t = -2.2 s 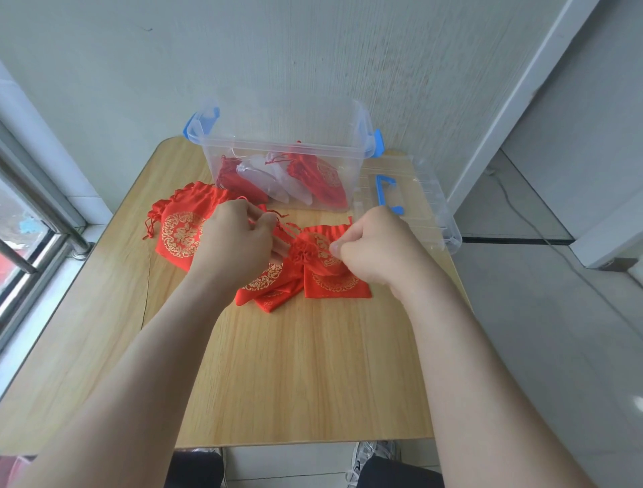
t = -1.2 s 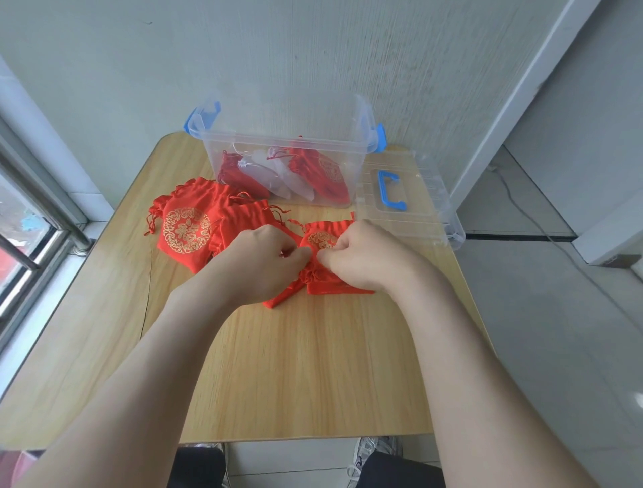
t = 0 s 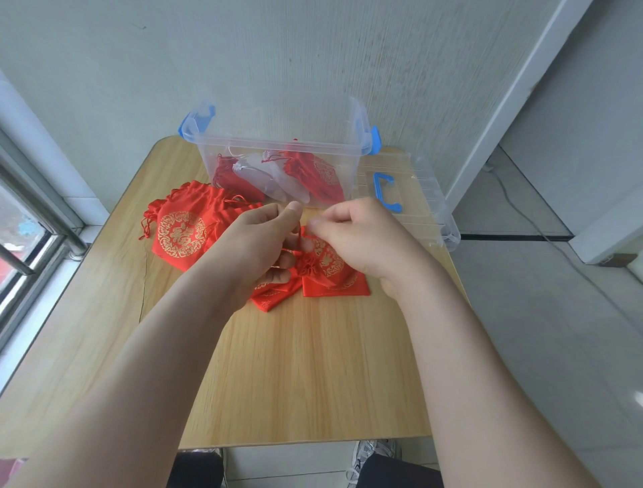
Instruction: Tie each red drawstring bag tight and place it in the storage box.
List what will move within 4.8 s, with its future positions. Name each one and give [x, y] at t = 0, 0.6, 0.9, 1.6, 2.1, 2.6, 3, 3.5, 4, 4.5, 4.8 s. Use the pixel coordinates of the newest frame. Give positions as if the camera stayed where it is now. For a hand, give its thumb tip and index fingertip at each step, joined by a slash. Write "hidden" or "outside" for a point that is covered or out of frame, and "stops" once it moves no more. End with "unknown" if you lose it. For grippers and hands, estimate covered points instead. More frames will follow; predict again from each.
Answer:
red drawstring bag with gold emblem: [327, 261] [328, 261] [330, 263] [331, 273] [321, 267] [315, 264] [311, 261] [324, 260] [323, 263] [328, 264] [333, 270]
left hand: [301, 203]/[304, 227] [316, 223]/[315, 243] [322, 245]/[323, 253] [314, 270]/[312, 282] [303, 237]/[307, 251] [302, 237]/[306, 251] [303, 242]/[289, 227] [299, 225]/[307, 217] [303, 220]/[313, 209] [305, 223]/[311, 224] [308, 229]/[298, 243]
right hand: [309, 224]/[312, 242] [313, 233]/[322, 252] [324, 232]/[333, 232] [333, 228]/[317, 225] [311, 242]/[304, 225] [308, 240]/[296, 232] [315, 236]/[294, 233] [321, 236]/[317, 232] [321, 226]/[318, 223] [321, 231]/[320, 228] [316, 233]/[313, 234]

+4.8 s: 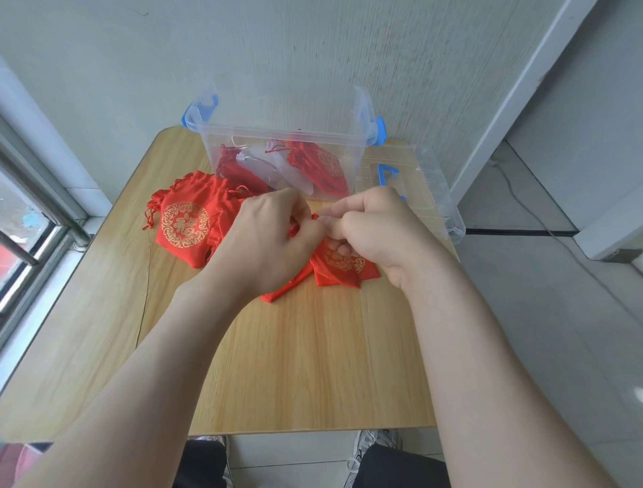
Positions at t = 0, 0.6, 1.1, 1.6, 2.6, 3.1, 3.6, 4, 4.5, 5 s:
red drawstring bag with gold emblem: [338, 261] [328, 259] [313, 262] [316, 259] [317, 248] [304, 249] [307, 248] [323, 194] [340, 66] [321, 142]
left hand: [313, 219]/[303, 233] [260, 192]/[262, 219] [260, 184]/[256, 212] [305, 219]/[295, 242] [284, 218]/[286, 229] [277, 212]/[279, 217] [273, 204]/[276, 199] [243, 177]/[263, 182] [292, 235]/[301, 239] [296, 255]/[305, 252]
right hand: [320, 224]/[318, 225] [326, 244]/[319, 229] [322, 266]/[312, 243] [323, 250]/[313, 228] [323, 248]/[310, 229] [311, 254]/[318, 267] [282, 284]/[306, 249] [339, 166]/[344, 175] [326, 59]/[339, 69] [339, 145]/[314, 137]

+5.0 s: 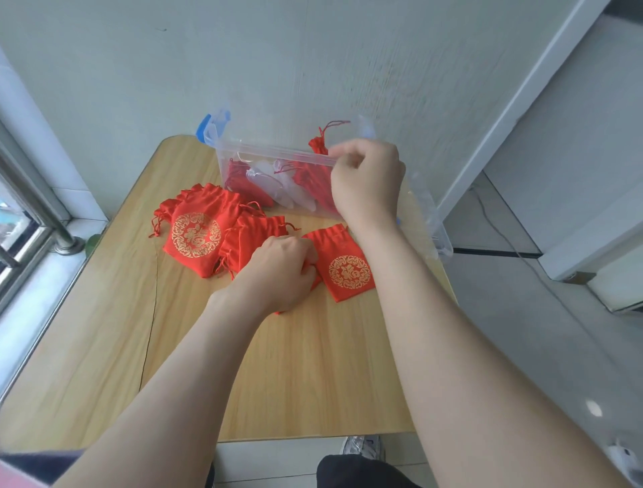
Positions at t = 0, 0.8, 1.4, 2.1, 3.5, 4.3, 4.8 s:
red drawstring bag with gold emblem: [343, 264] [337, 267] [337, 244] [325, 225] [310, 213] [316, 233] [318, 251]
left hand: [303, 268]/[309, 266] [308, 271]/[307, 276] [310, 208]/[316, 234] [304, 183]/[305, 211] [274, 174]/[294, 193] [255, 175]/[282, 187] [286, 195]/[305, 216]
right hand: [351, 171]/[328, 162] [351, 270]/[363, 257] [352, 266]/[336, 254] [347, 217]/[345, 239] [364, 211]/[348, 221] [411, 209]/[392, 214] [372, 214]/[353, 220]

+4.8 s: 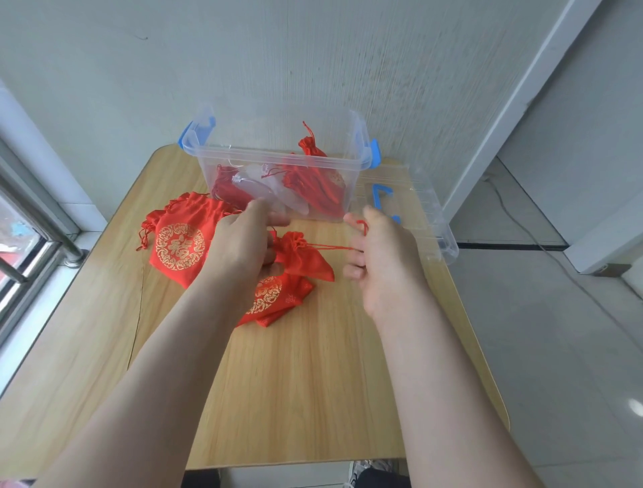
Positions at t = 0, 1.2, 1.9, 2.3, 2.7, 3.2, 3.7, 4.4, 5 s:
red drawstring bag with gold emblem: [302, 259] [313, 271] [315, 284] [319, 311] [337, 363] [334, 410] [338, 433] [317, 428] [302, 415]
left hand: [266, 200]/[289, 221] [317, 232]/[321, 251] [305, 261]/[308, 268] [312, 285]/[323, 295] [315, 337]/[325, 344] [314, 383]/[328, 390] [316, 367]/[331, 386] [294, 349]/[306, 372] [282, 389]/[292, 359]
right hand: [360, 216]/[341, 224] [317, 216]/[310, 240] [332, 216]/[312, 239] [328, 248]/[311, 269] [336, 294]/[330, 290] [326, 338]/[304, 336] [306, 363]/[308, 351] [298, 388]/[302, 360] [307, 370]/[301, 365]

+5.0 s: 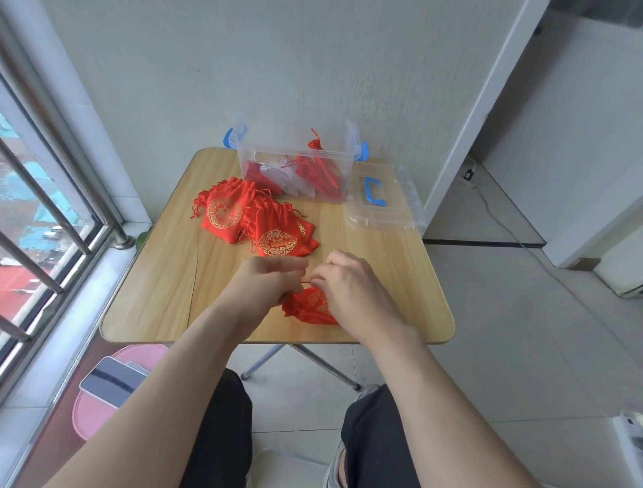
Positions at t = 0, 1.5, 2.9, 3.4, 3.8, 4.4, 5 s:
red drawstring bag with gold emblem: [312, 305] [327, 288] [313, 277] [315, 280] [317, 282] [314, 280] [299, 277]
left hand: [300, 286]/[306, 271] [257, 281]/[268, 287] [296, 299]/[302, 305] [315, 305]/[314, 310] [299, 293]/[303, 307] [300, 289]/[293, 303] [310, 308]/[299, 317]
right hand: [315, 277]/[312, 277] [342, 306]/[334, 317] [319, 301]/[318, 308] [330, 300]/[325, 304] [318, 300]/[317, 298] [310, 307]/[309, 304] [319, 302]/[316, 306]

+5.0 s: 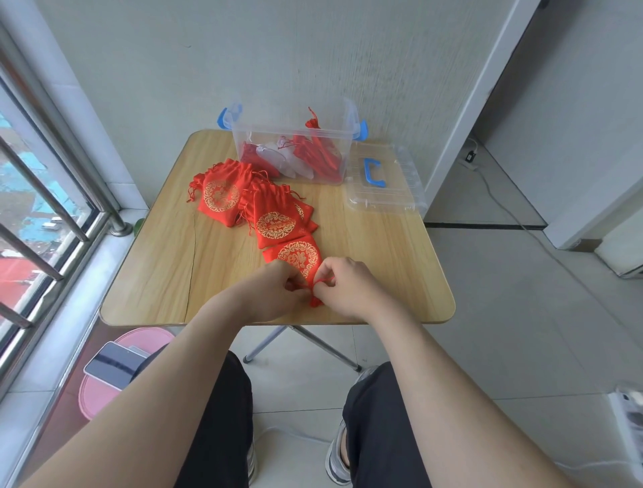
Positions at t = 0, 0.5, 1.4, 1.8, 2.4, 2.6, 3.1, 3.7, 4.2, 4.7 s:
red drawstring bag with gold emblem: [298, 259] [309, 251] [311, 251] [313, 252] [310, 252] [308, 252] [301, 253] [303, 257] [299, 254] [303, 245]
left hand: [310, 290]/[299, 298] [295, 272]/[287, 281] [304, 251]/[301, 259] [308, 258]/[310, 268] [311, 261]/[309, 270] [311, 267]/[314, 274] [300, 268]/[304, 283] [300, 268]/[301, 281] [304, 269]/[304, 276] [303, 271]/[294, 261]
right hand: [319, 283]/[316, 287] [315, 268]/[326, 283] [319, 268]/[313, 264] [315, 260]/[315, 265] [315, 258]/[319, 268] [320, 257]/[322, 267] [319, 261]/[310, 260] [319, 255]/[318, 250] [305, 269]/[300, 266] [315, 262]/[308, 256]

